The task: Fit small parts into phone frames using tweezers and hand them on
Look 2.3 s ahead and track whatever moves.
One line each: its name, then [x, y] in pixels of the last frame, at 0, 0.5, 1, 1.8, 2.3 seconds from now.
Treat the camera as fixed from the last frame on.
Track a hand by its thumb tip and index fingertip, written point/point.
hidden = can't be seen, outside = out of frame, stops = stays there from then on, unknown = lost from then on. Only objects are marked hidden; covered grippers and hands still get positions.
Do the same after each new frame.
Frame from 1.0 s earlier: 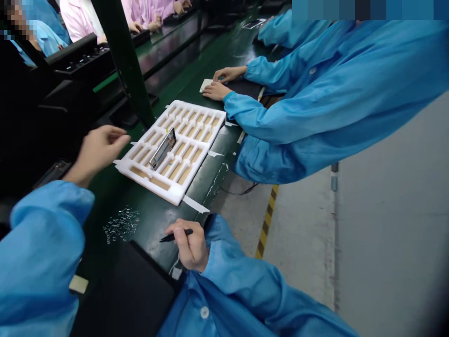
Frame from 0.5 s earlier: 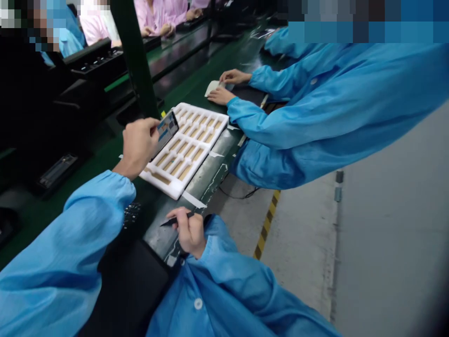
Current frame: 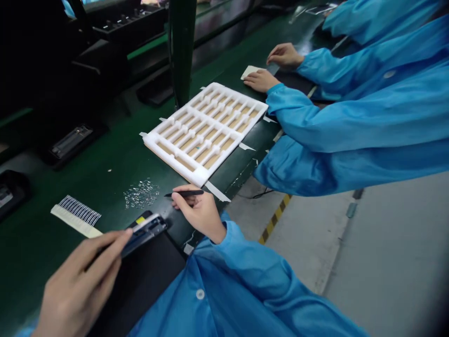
phone frame: [139, 237] [139, 249] [140, 248] [144, 262] [145, 262]
black tweezers: [184, 194] [176, 188] [176, 188] [158, 233] [158, 231]
left hand: [114, 254]/[130, 231] [124, 270]/[135, 248] [121, 271]/[134, 248] [136, 243]/[147, 239] [138, 243]/[146, 241]
right hand: [172, 193]/[173, 191] [163, 189]/[167, 186] [163, 189]/[167, 187] [146, 241]/[143, 241] [147, 238]/[145, 237]

